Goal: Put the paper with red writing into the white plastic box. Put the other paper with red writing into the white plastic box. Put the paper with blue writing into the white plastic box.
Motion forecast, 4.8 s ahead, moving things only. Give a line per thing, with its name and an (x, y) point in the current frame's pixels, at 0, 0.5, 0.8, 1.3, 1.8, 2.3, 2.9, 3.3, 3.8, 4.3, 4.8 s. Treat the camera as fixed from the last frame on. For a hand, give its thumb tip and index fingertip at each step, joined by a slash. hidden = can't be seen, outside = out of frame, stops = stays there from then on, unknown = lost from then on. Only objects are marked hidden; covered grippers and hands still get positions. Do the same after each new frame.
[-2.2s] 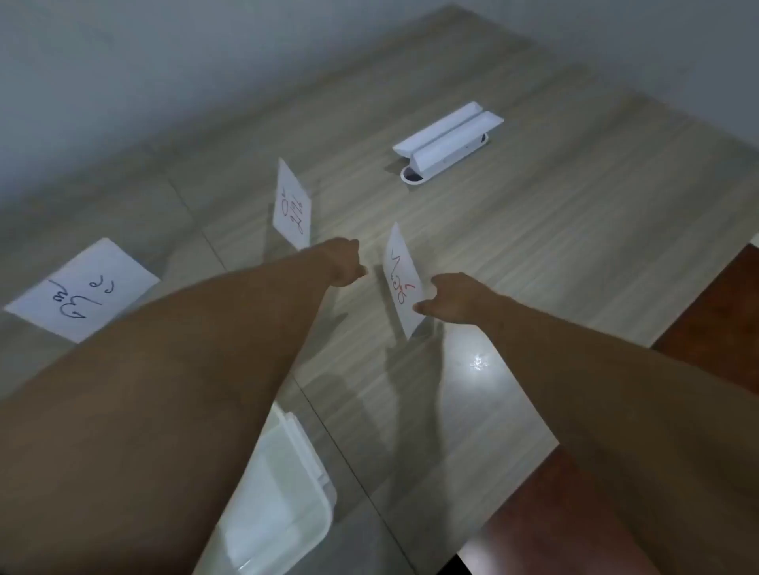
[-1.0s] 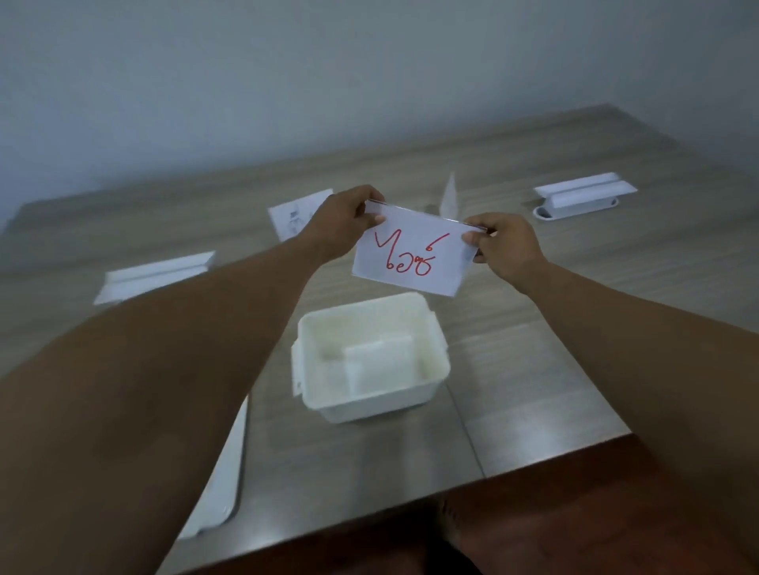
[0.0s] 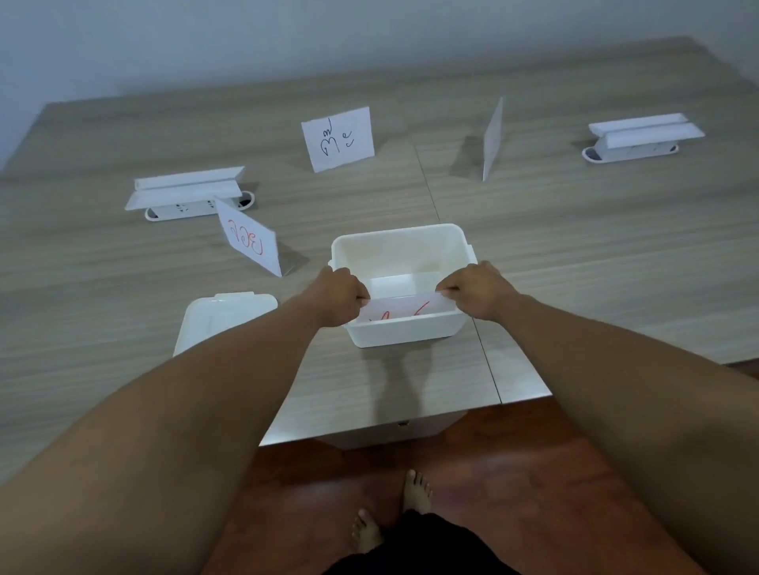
white paper card with red writing: (249, 237) (249, 237) (249, 237) (241, 236) (257, 188) (395, 238) (402, 305) hidden hidden hidden hidden
left hand: (358, 296)/(356, 311) (279, 214)/(280, 229) (214, 203)/(223, 195) (220, 216)/(223, 209) (226, 170)/(225, 169) (358, 219)/(353, 224) (363, 292)/(356, 304) (356, 223)/(348, 241) (311, 125)/(311, 129) (319, 126)/(316, 118) (322, 129)/(323, 131)
right hand: (455, 287)/(445, 298) (407, 221)/(401, 222) (330, 211)/(326, 210) (266, 237)/(270, 239) (299, 171)/(293, 169) (435, 208)/(430, 202) (440, 284)/(431, 287) (423, 240)/(429, 253) (414, 152)/(409, 155) (374, 121)/(366, 102) (364, 118)/(365, 120)

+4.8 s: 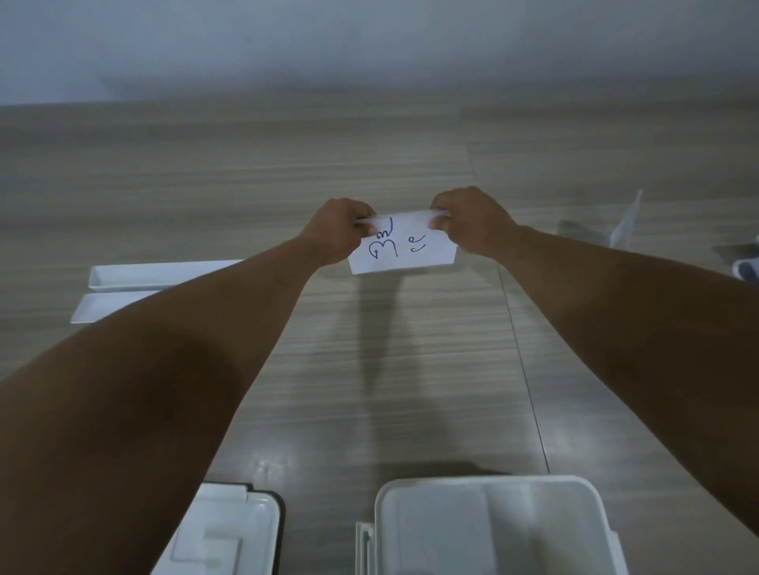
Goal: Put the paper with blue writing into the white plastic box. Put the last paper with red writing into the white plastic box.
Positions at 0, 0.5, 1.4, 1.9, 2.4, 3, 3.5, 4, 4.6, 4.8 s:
white paper card with blue writing: (402, 242) (433, 261) (507, 548) outside hidden hidden hidden hidden hidden hidden
white paper card with red writing: (626, 223) (626, 223) (626, 223) (626, 223) (626, 223) (626, 223) (615, 247) (663, 263) (562, 477) (520, 561)
left hand: (368, 231)/(369, 230) (394, 247)/(392, 234) outside/(465, 539) outside outside (668, 295)/(613, 295) (632, 261)/(607, 263) (689, 252)/(670, 252) outside/(563, 561) outside
right hand: (437, 222)/(437, 223) (507, 245)/(505, 239) outside/(590, 542) outside outside outside (740, 270)/(723, 237) outside outside/(757, 550) outside

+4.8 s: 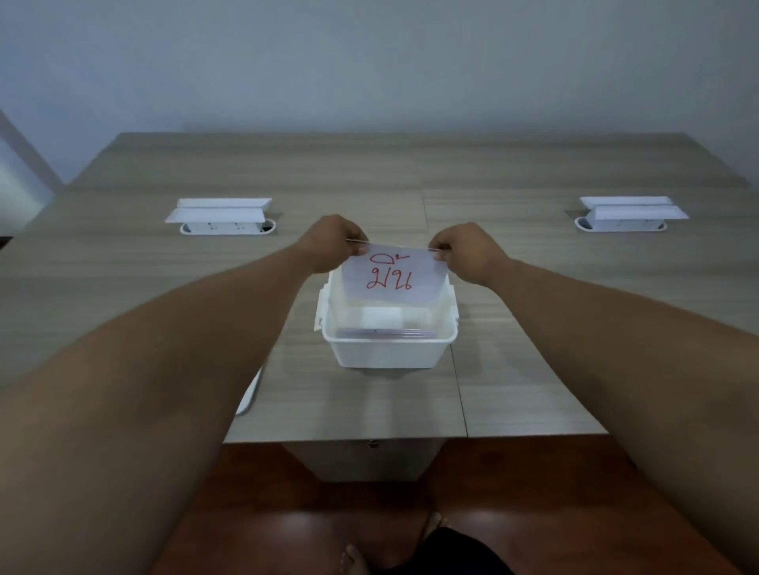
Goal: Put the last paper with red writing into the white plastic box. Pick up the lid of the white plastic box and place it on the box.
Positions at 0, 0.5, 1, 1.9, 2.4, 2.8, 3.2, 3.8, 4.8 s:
white paper card with red writing: (393, 275) (380, 324) hidden hidden hidden hidden hidden hidden hidden
white plastic box lid: (249, 394) (249, 394) (249, 394) (203, 353) (186, 330) (167, 223) (232, 161) (352, 176) (379, 296)
left hand: (364, 250)/(363, 250) (341, 310)/(345, 316) (321, 287)/(329, 286) (188, 334)/(183, 337) (178, 323)/(177, 329) (194, 229)/(200, 227) (257, 215)/(271, 204) (327, 211)/(320, 221) (323, 306)/(317, 310)
right hand: (440, 254)/(434, 254) (427, 312)/(412, 312) (401, 286)/(400, 295) (280, 310)/(283, 307) (259, 326)/(255, 328) (294, 239)/(288, 235) (377, 201)/(380, 191) (444, 206)/(455, 215) (434, 288)/(438, 287)

